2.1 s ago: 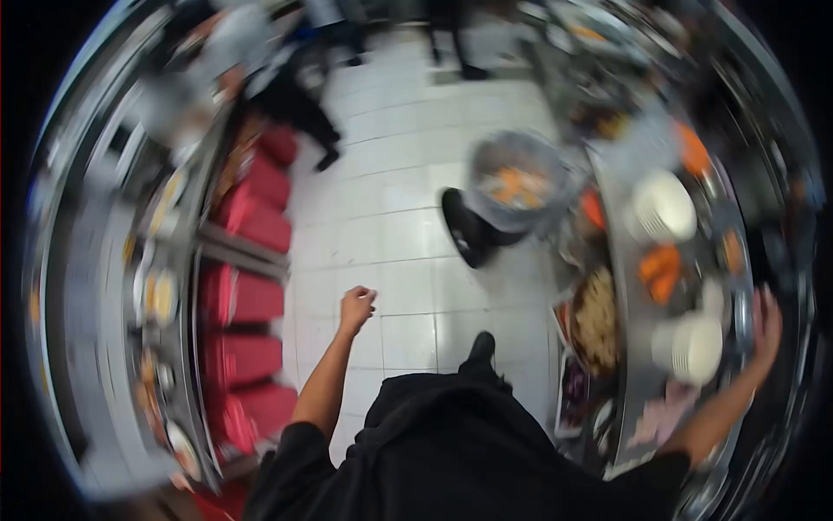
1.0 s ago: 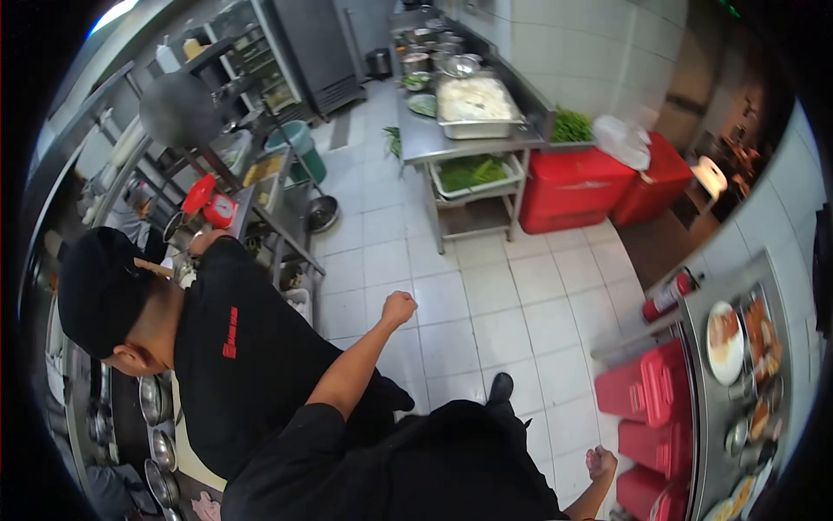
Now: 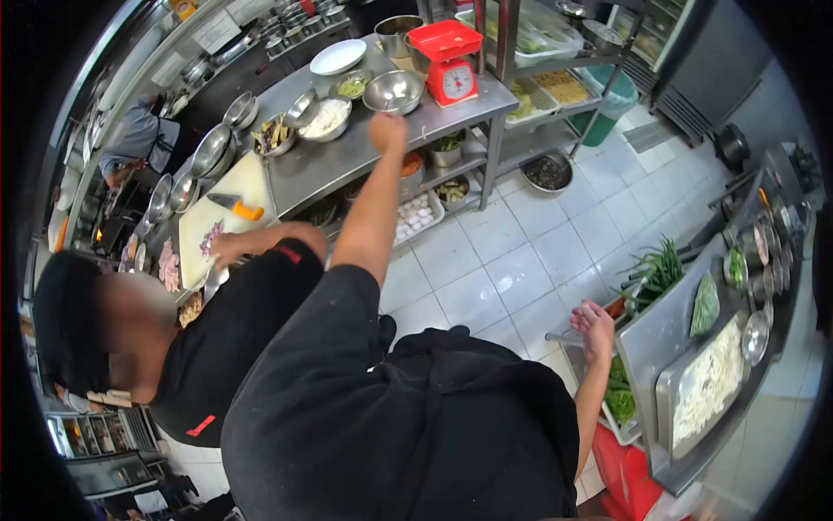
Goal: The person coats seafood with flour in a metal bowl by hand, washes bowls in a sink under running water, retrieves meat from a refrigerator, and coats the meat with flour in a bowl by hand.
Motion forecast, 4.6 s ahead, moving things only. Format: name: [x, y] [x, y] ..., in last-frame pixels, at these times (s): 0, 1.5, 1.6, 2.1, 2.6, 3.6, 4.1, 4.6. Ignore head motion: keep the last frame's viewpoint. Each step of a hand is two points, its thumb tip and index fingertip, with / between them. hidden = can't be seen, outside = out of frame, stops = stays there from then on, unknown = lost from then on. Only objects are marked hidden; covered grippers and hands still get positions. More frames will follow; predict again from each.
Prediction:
small steel mixing bowl: [393, 91] hidden hidden hidden [724, 108] [772, 202] [774, 210] [776, 218]
left hand: [395, 112]/[390, 119] [467, 92]/[472, 101] [517, 102]/[520, 110] [604, 123]/[602, 126] [715, 99]/[715, 96] [771, 196]/[772, 195] [780, 217]/[782, 223] [782, 221]/[783, 226]
right hand: [585, 304]/[582, 301] [696, 123]/[692, 125] [703, 121]/[699, 122] [735, 118]/[733, 120] [792, 182]/[793, 187] [785, 214]/[783, 214] [788, 212]/[788, 215] [793, 204]/[792, 207]

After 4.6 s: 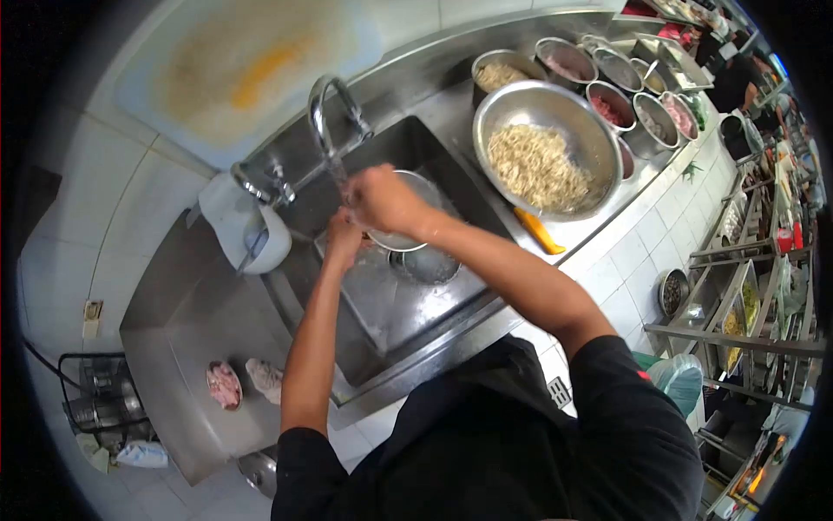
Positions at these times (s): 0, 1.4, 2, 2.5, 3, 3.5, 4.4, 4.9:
small steel mixing bowl: [404, 212] hidden [416, 270] [492, 189] [519, 149] [492, 111] [616, 81] [618, 66]
handful of raw pink meat slices: hidden [565, 68] [565, 68] [554, 74] [563, 62] [565, 68] [584, 32] [644, 47]
chrome faucet handle: [364, 130] [361, 112] [370, 115] stops
left hand: [369, 204]/[363, 190] [410, 313]/[415, 304] [413, 316]/[412, 304] [508, 249]/[512, 242] [546, 213]/[562, 204] [533, 171]/[506, 155] [620, 103]/[605, 99] [617, 81]/[602, 78]
right hand: [345, 207]/[350, 200] [370, 120]/[379, 118] [564, 76]/[563, 62] [555, 84]/[548, 75] [561, 63]/[550, 55] [559, 77]/[556, 65] [580, 24]/[576, 23] [639, 42]/[625, 33]

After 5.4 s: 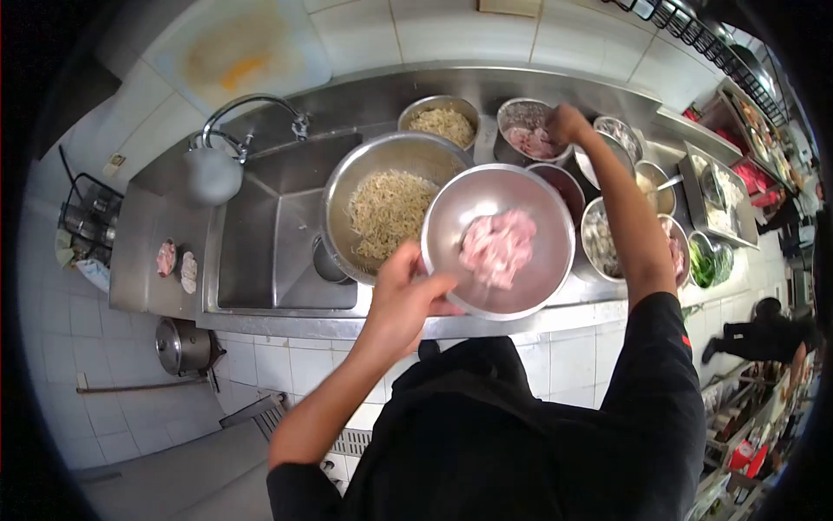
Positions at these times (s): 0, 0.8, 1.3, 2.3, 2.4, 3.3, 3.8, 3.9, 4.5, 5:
small steel mixing bowl: [498, 241] [509, 336] [521, 414] [603, 508] [635, 500] [762, 462] [767, 459] [768, 458] [761, 463] [762, 449]
handful of raw pink meat slices: [497, 247] [512, 333] [523, 410] [603, 506] [635, 499] [761, 463] [768, 457] [768, 457] [760, 461] [758, 453]
left hand: [453, 277]/[444, 263] [508, 390]/[495, 394] [530, 451]/[521, 457] [620, 504]/[616, 511] [651, 498]/[647, 506] [769, 452]/[769, 452] unknown
right hand: [554, 134]/[552, 127] [538, 111]/[537, 114] [507, 130]/[503, 124] outside [513, 501]/[502, 504] [645, 478]/[638, 482] [649, 474]/[642, 478] [651, 475]/[644, 480] [646, 487]/[641, 491] outside

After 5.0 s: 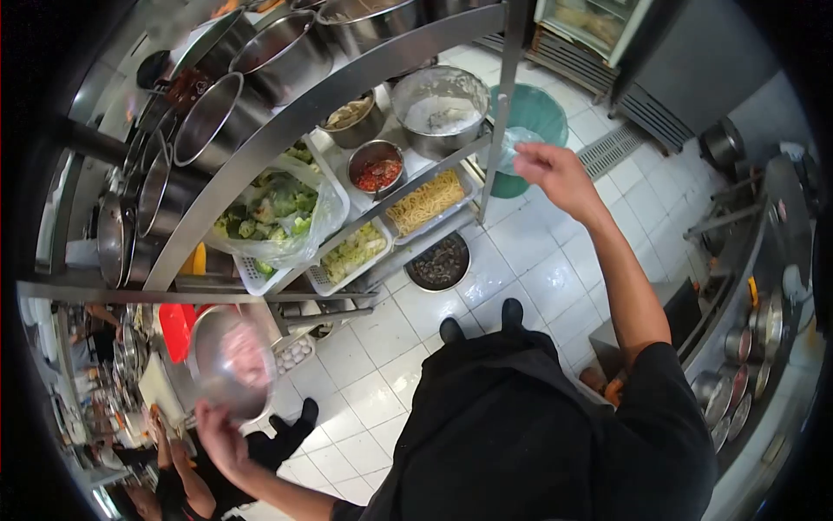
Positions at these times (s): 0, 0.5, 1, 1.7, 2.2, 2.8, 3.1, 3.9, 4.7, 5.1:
small steel mixing bowl: [232, 363] [444, 207] [431, 177] [448, 179] [579, 183] [678, 214] [695, 152] [771, 185] [772, 159] [782, 181]
handful of raw pink meat slices: [243, 354] [443, 216] [440, 189] [447, 190] hidden hidden hidden hidden hidden hidden
handful of white flour: hidden hidden hidden [440, 106] [559, 180] [644, 211] [668, 156] [751, 189] [757, 158] [767, 184]
left hand: [220, 409]/[210, 398] [433, 241]/[420, 244] [427, 207]/[419, 208] [438, 206]/[424, 206] [554, 201]/[540, 197] [640, 212]/[636, 201] [661, 160]/[658, 149] [744, 186]/[743, 179] [755, 156]/[755, 151] [767, 178]/[765, 173]
right hand: [520, 163]/[518, 151] [420, 94]/[422, 98] [439, 142]/[442, 141] [419, 95]/[416, 103] [579, 197]/[565, 150] [645, 222]/[644, 200] [672, 178]/[678, 158] [747, 196]/[755, 190] [750, 163]/[756, 161] [763, 189]/[767, 188]

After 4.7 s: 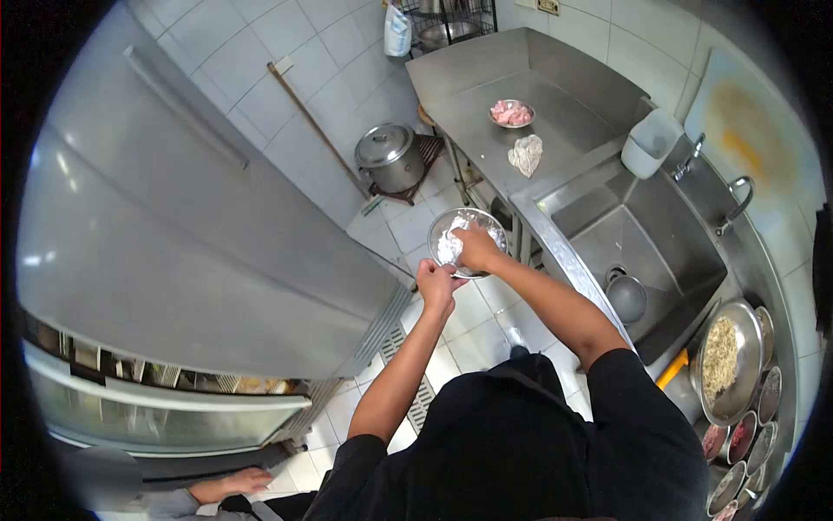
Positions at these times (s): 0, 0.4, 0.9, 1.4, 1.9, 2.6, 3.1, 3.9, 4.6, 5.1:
small steel mixing bowl: [467, 242] [498, 166] [521, 166] [537, 153] [535, 150] stops
handful of white flour: [452, 244] [483, 169] [512, 168] hidden hidden hidden hidden [537, 146] stops
grey steel refrigerator door: [182, 247] [182, 247] [165, 259] [137, 332] [191, 464] [207, 490] [151, 396] [151, 396] [151, 396] hidden
steel pot full of white seafood: hidden hidden hidden [179, 271] [179, 271] [179, 271] [179, 271] [183, 278] [185, 273] [274, 209]
left hand: [452, 266]/[441, 265] [478, 180]/[466, 177] [190, 122]/[161, 139] [137, 245]/[147, 245] outside outside [158, 383]/[157, 390] [173, 287]/[175, 290] [190, 293]/[188, 294] [263, 238]/[268, 234]
right hand: [461, 263]/[453, 234] [491, 182]/[486, 165] [516, 170]/[517, 159] [533, 139]/[532, 133] [482, 111]/[482, 103] [508, 129]/[511, 117] [524, 132]/[529, 120] [626, 172]/[617, 176] [610, 241]/[611, 229] [671, 363]/[677, 348]

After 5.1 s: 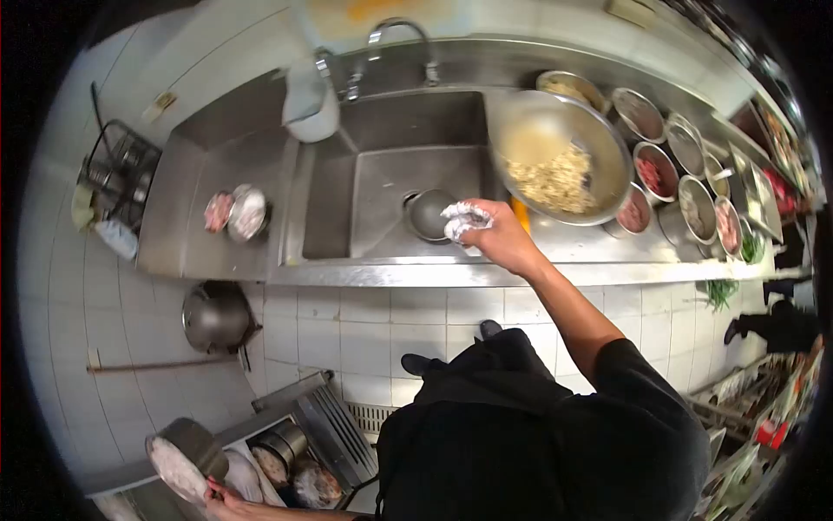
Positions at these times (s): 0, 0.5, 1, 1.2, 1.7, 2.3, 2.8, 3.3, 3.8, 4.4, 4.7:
steel pot full of white seafood: [186, 461] [423, 249] [698, 178] [704, 148] [699, 125] [715, 143] [698, 147] [754, 158] stops
steel pot with milky seafood remnants: [685, 143] [685, 143] [685, 143] [687, 154] [691, 136] [770, 174] [768, 172] [735, 143] [736, 146] [727, 124] [729, 128]
left hand: [201, 484]/[202, 478] [373, 298]/[364, 289] [670, 183]/[668, 171] [684, 156]/[680, 148] [679, 128]/[674, 124] [693, 137]/[684, 133] [678, 150]/[668, 142] [734, 140]/[725, 132] [727, 145]/[727, 135] [717, 118]/[717, 114] [719, 122]/[719, 117]
right hand: [458, 237]/[449, 220] [655, 286]/[654, 269] [728, 197]/[727, 198] [711, 160]/[711, 160] [716, 140]/[717, 144] [784, 194]/[781, 199] [782, 193]/[780, 195] [755, 158]/[755, 154] [720, 124]/[715, 117] [709, 128]/[710, 120] [703, 125]/[697, 116]

